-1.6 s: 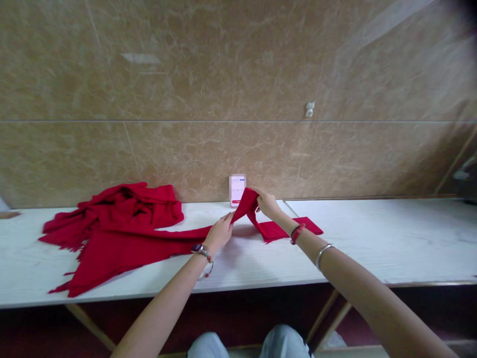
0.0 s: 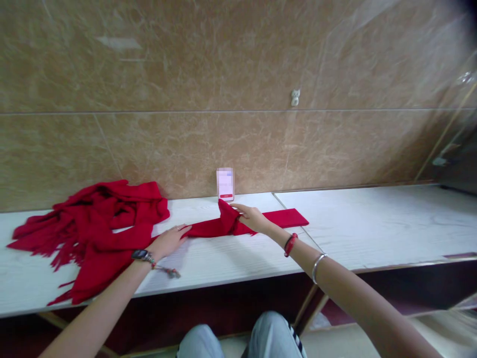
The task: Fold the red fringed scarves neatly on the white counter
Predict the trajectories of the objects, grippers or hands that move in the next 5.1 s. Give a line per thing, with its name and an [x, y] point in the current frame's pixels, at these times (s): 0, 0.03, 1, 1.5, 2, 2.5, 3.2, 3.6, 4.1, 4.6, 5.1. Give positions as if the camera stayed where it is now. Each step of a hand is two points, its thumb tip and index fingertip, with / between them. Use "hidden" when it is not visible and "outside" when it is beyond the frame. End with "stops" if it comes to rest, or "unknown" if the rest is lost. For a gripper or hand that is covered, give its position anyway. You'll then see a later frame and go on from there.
red fringed scarf: [205, 229] [202, 230] [200, 221] [193, 231] [213, 236] [221, 233] stops
left hand: [185, 236]/[191, 227] [177, 236]/[183, 228] [225, 219]/[230, 220] [239, 205]/[242, 198] [272, 204]/[282, 198] [280, 218]/[287, 210] [281, 224]/[287, 215] [288, 218]/[287, 198] [273, 220]/[282, 205] [276, 223]/[285, 213] [276, 226]/[284, 213]

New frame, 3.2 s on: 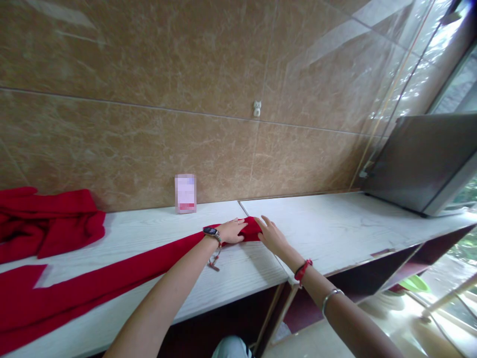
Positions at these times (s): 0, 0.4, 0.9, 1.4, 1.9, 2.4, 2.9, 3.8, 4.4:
red fringed scarf: [171, 255] [170, 255] [170, 256] [169, 256] [169, 255] [165, 256] [168, 261] [167, 266] [161, 261]
left hand: [243, 237]/[250, 227] [250, 231]/[249, 209] [236, 233]/[245, 216] [238, 237]/[247, 225] [238, 240]/[247, 225] [239, 231]/[244, 226] [242, 234]/[246, 225] [238, 232]/[237, 220] [225, 224]/[225, 219]
right hand: [263, 232]/[255, 220] [257, 216]/[248, 207] [262, 226]/[250, 217] [264, 234]/[252, 222] [262, 235]/[252, 227] [248, 226]/[246, 219] [254, 225]/[247, 217] [267, 223]/[260, 218] [270, 224]/[263, 220]

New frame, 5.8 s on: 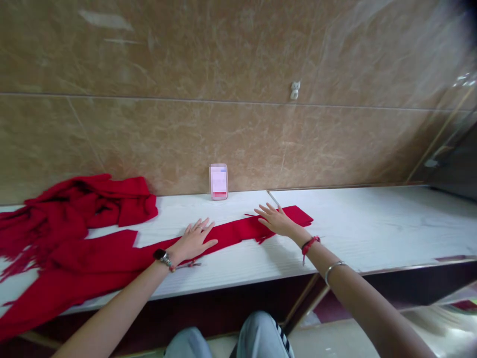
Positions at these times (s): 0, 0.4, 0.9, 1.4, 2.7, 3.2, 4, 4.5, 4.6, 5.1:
red fringed scarf: [222, 235] [231, 229] [232, 223] [245, 224] [214, 231] [214, 229] [216, 230] [211, 234] stops
left hand: [219, 238]/[218, 223] [221, 235]/[223, 221] [203, 223]/[205, 210] [141, 251]/[123, 224] [80, 221]/[96, 197] [117, 232]/[132, 228] [115, 247]/[132, 236] [134, 245]/[150, 242] [132, 253]/[151, 249] [132, 258]/[149, 257]
right hand: [260, 220]/[254, 210] [283, 223]/[274, 220] [259, 216]/[256, 207] [216, 237]/[211, 226] [224, 233]/[216, 228] [223, 230]/[215, 223] [227, 235]/[217, 230] [225, 236]/[215, 231] [226, 238]/[215, 233] [225, 243]/[214, 239]

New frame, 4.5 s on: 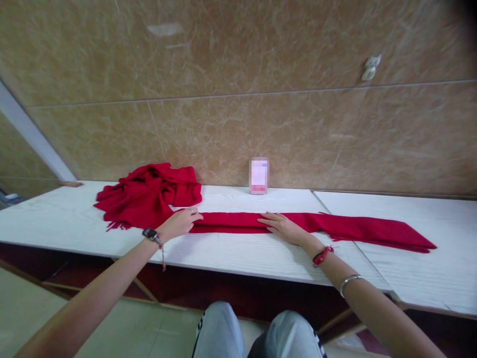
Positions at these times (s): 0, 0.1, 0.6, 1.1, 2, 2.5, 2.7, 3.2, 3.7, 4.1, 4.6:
red fringed scarf: [253, 223] [253, 223] [251, 224] [249, 225] [247, 215] [244, 214] [242, 213] stops
left hand: [192, 220]/[203, 220] [191, 226]/[203, 226] [191, 230]/[202, 232] [229, 230]/[237, 224] [273, 222]/[274, 211] [270, 220]/[271, 211] [272, 223]/[274, 211] [272, 226]/[272, 214] [267, 220]/[268, 210] [268, 225]/[267, 213] [268, 221]/[268, 214]
right hand: [268, 227]/[257, 220] [268, 229]/[257, 223] [268, 233]/[257, 228] [267, 236]/[256, 229] [288, 220]/[281, 211] [294, 214]/[289, 206] [296, 216]/[292, 208] [296, 220]/[288, 211] [287, 222]/[280, 211] [284, 225]/[276, 215] [280, 228]/[271, 218]

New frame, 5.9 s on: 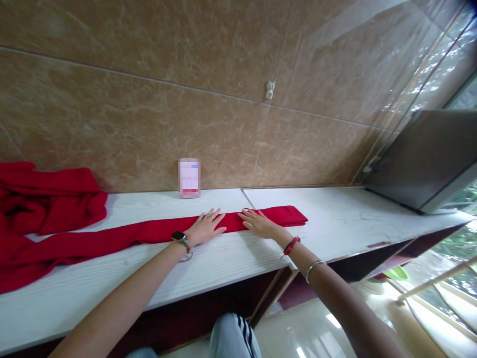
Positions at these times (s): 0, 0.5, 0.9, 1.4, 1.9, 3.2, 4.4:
red fringed scarf: [186, 227] [185, 227] [180, 226] [174, 225] [168, 226] [178, 227] [177, 227]
right hand: [248, 224]/[240, 218] [287, 213]/[281, 208] [247, 232]/[240, 223] [247, 229]/[240, 219] [248, 223]/[241, 220] [254, 218]/[249, 216] [250, 219]/[247, 219]

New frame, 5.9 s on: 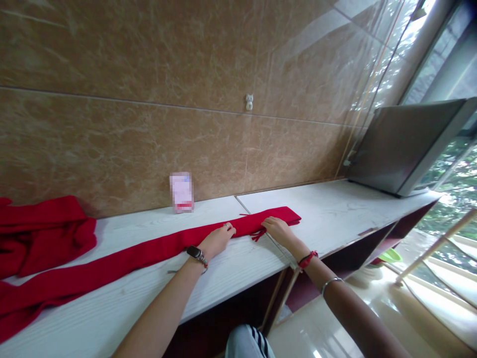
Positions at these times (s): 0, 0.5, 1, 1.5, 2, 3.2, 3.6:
left hand: [226, 236]/[236, 234] [220, 239]/[239, 228] [223, 243]/[240, 235] [225, 235]/[223, 225] [225, 235]/[222, 225] [164, 243]/[162, 232] unknown
right hand: [266, 227]/[262, 229] [268, 223]/[264, 223] [267, 228]/[261, 228] [245, 233]/[239, 227] [281, 216]/[275, 213] [232, 233]/[226, 223] [228, 241]/[220, 232]

